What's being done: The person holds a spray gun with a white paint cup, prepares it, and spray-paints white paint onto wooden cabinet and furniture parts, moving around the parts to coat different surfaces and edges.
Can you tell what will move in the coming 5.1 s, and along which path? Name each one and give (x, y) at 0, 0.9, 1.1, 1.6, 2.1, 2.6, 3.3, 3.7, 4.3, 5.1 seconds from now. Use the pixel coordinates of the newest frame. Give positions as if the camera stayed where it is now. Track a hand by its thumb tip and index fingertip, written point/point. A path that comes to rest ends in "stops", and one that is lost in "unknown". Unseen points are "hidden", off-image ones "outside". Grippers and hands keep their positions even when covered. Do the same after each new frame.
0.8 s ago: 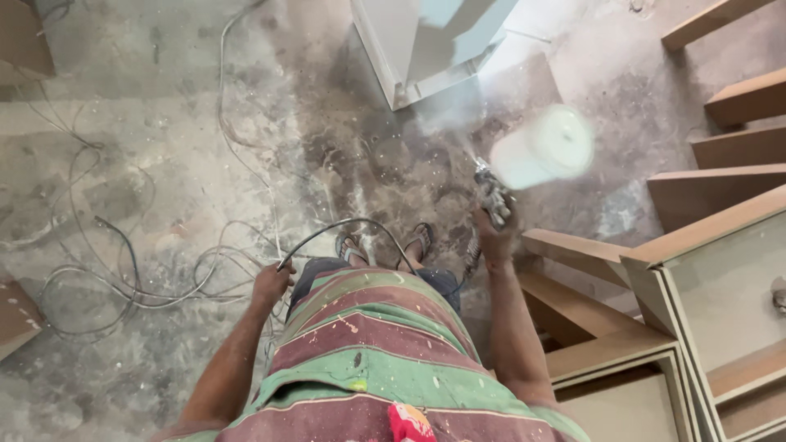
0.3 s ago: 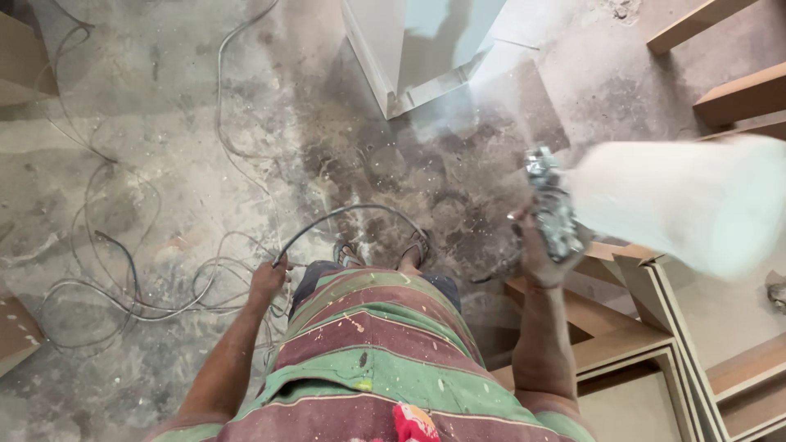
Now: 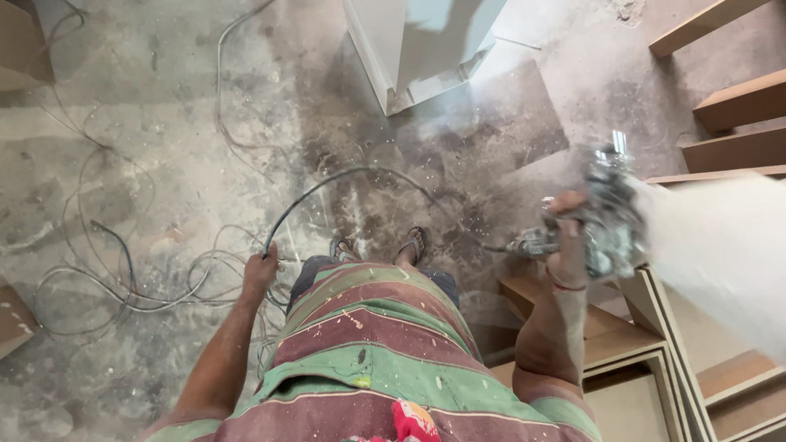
spray gun with white paint cup: (663, 233) (649, 189) (715, 216) (517, 151) (671, 175) (572, 144) (694, 181) (665, 150) (577, 130) (627, 110)
black air hose: (359, 169) (376, 185) (386, 155) (370, 223) (387, 178) (372, 208) (392, 176) (391, 185) (412, 213) (420, 192)
left hand: (279, 235)/(280, 261) (294, 237)/(296, 257) (294, 234)/(296, 259) (309, 262)/(311, 271) (305, 237)/(312, 255) (305, 250)/(310, 264) (309, 223)/(315, 242) (317, 229)/(321, 246) (355, 254)/(358, 269) (356, 241)/(356, 259)
right hand: (565, 230)/(566, 196) (611, 217)/(592, 175) (636, 237)/(613, 179) (504, 188)/(515, 174) (640, 205)/(614, 158) (530, 180)/(541, 169) (632, 203)/(619, 171) (607, 187)/(602, 164) (553, 168)/(561, 160) (578, 153)/(591, 141)

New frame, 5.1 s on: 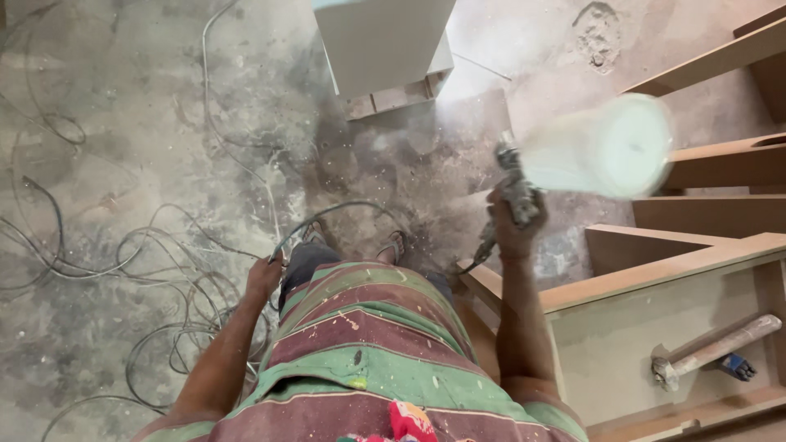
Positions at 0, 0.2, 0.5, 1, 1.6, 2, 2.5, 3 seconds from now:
spray gun with white paint cup: (547, 160) (498, 161) (513, 164) (690, 229) (548, 157) (499, 155) (678, 201) outside
black air hose: (350, 204) (347, 222) (351, 222) (380, 176) (355, 209) (352, 225) (389, 178) (414, 136)
left hand: (285, 242)/(285, 259) (288, 255)/(289, 268) (290, 251)/(292, 265) (286, 228)/(287, 252) (283, 247)/(282, 263) (282, 263)/(280, 276) (303, 222)/(302, 243) (342, 200)/(340, 214)
right hand: (500, 192)/(513, 183) (473, 195)/(485, 177) (479, 201)/(488, 192) (638, 250)/(637, 200) (507, 184)/(515, 176) (471, 192)/(484, 176) (609, 218)/(608, 190) (714, 176)/(728, 136)

